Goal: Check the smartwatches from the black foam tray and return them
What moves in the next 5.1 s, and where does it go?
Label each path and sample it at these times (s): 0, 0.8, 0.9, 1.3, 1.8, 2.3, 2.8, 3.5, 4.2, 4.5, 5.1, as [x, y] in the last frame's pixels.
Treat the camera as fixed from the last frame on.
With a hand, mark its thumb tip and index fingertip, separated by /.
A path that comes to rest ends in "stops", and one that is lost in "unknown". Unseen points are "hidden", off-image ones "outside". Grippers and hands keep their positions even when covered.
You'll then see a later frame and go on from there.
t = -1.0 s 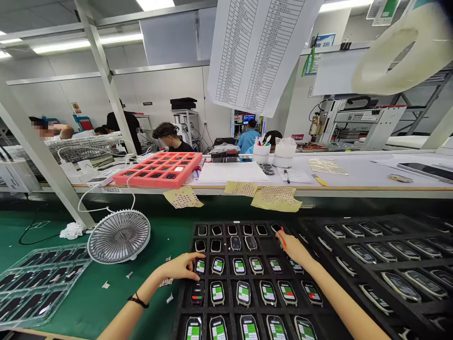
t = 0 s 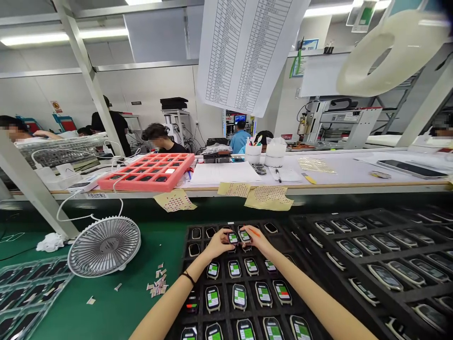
orange stick tool: [253, 232] [257, 239] stops
silver-cased smartwatch: [245, 235] [246, 240] stops
left hand: [235, 250]/[234, 233] [234, 241]/[229, 230] [233, 240]/[229, 231] [233, 238]/[232, 234] [236, 242]/[233, 236] [234, 240]/[233, 235] [232, 238]/[233, 235] [231, 238]/[232, 235] [229, 236]/[231, 234] [232, 239]/[231, 234] [235, 243]/[232, 234]
right hand: [244, 226]/[241, 231] [247, 249]/[244, 232] [246, 251]/[244, 234] [248, 243]/[245, 235] [248, 242]/[243, 238] [248, 242]/[244, 237] [248, 241]/[244, 238] [249, 242]/[245, 238] [247, 245]/[244, 236] stops

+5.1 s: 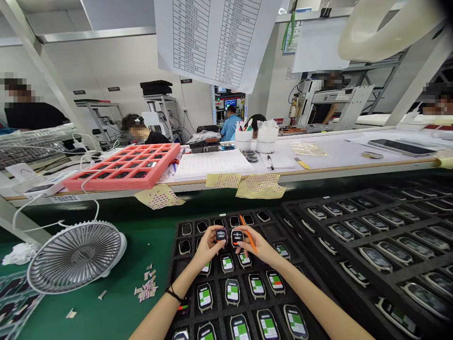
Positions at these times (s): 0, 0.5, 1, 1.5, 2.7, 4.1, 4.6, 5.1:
left hand: [226, 239]/[222, 229] [222, 234]/[222, 229] [226, 239]/[221, 228] [222, 233]/[221, 235] [220, 232]/[222, 234] [222, 233]/[225, 230] stops
right hand: [238, 242]/[235, 230] [239, 238]/[235, 232] [237, 243]/[235, 230] [240, 235]/[238, 234] [237, 244]/[236, 233] [239, 237]/[237, 232] [242, 233]/[237, 232] [240, 236]/[237, 231]

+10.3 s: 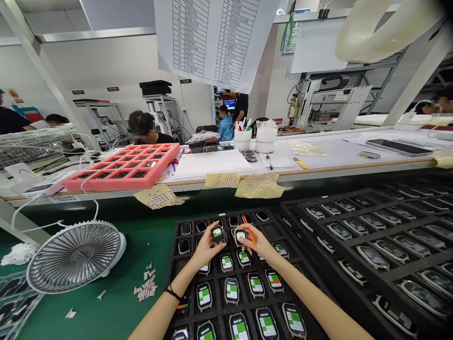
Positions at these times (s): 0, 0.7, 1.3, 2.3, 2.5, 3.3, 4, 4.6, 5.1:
orange stick tool: [250, 232] [244, 240] [245, 243] [243, 248] [252, 239] [257, 237] [258, 240] stops
purple-cased smartwatch: [217, 233] [225, 248] [224, 249] [226, 254] [224, 247] [221, 244] [222, 245] stops
silver-cased smartwatch: [241, 236] [234, 245] [233, 246] [234, 252] [231, 244] [228, 241] [229, 242] stops
left hand: [226, 243]/[220, 222] [233, 257]/[234, 233] [235, 256]/[233, 236] [236, 260]/[239, 240] [233, 254]/[234, 235] [229, 250]/[228, 232] [230, 252]/[229, 232] stops
right hand: [238, 238]/[237, 230] [233, 242]/[230, 236] [235, 248]/[228, 240] [231, 252]/[227, 242] [242, 230]/[232, 230] [256, 224]/[247, 242] [256, 227]/[246, 246] [253, 229]/[245, 250] [254, 229]/[246, 251]

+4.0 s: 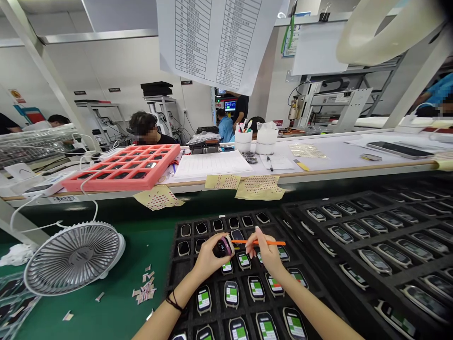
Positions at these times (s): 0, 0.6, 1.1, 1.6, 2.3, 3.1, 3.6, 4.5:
orange stick tool: [258, 243] [257, 245] [258, 245] [260, 245] [257, 247] [264, 243] [263, 243] [249, 244]
right hand: [257, 230]/[246, 248] [254, 231]/[245, 252] [255, 231]/[247, 253] [258, 231]/[249, 252] [253, 234]/[244, 255] [261, 229]/[253, 253] [262, 228]/[251, 248] [234, 242]/[250, 246]

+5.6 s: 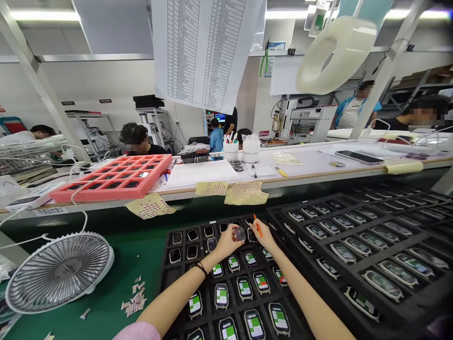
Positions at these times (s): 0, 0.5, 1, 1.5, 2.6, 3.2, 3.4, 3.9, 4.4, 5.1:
orange stick tool: [258, 226] [257, 224] [237, 237] [221, 259] [226, 246] [226, 246] [226, 244] stops
silver-cased smartwatch: [217, 269] [217, 269] [207, 271] [197, 273] [203, 244] stops
silver-cased smartwatch: [233, 263] [233, 263] [233, 263] [216, 270] [220, 248] [220, 254] [218, 252] [220, 251] [221, 248] [218, 245]
left hand: [241, 243]/[240, 229] [245, 242]/[243, 235] [219, 244]/[217, 246] [202, 269]/[200, 262] [203, 240]/[205, 233] [205, 246]/[206, 237] [203, 244]/[206, 237] [201, 242]/[206, 237] [197, 241]/[203, 234] [204, 246]/[205, 235]
right hand: [249, 222]/[256, 229] [252, 222]/[258, 227] [231, 237]/[234, 245] [218, 261]/[214, 264] [217, 245]/[215, 239] [217, 245]/[216, 244] [217, 248]/[214, 242] [217, 248]/[215, 242] [217, 257]/[215, 239] [216, 248]/[215, 237]

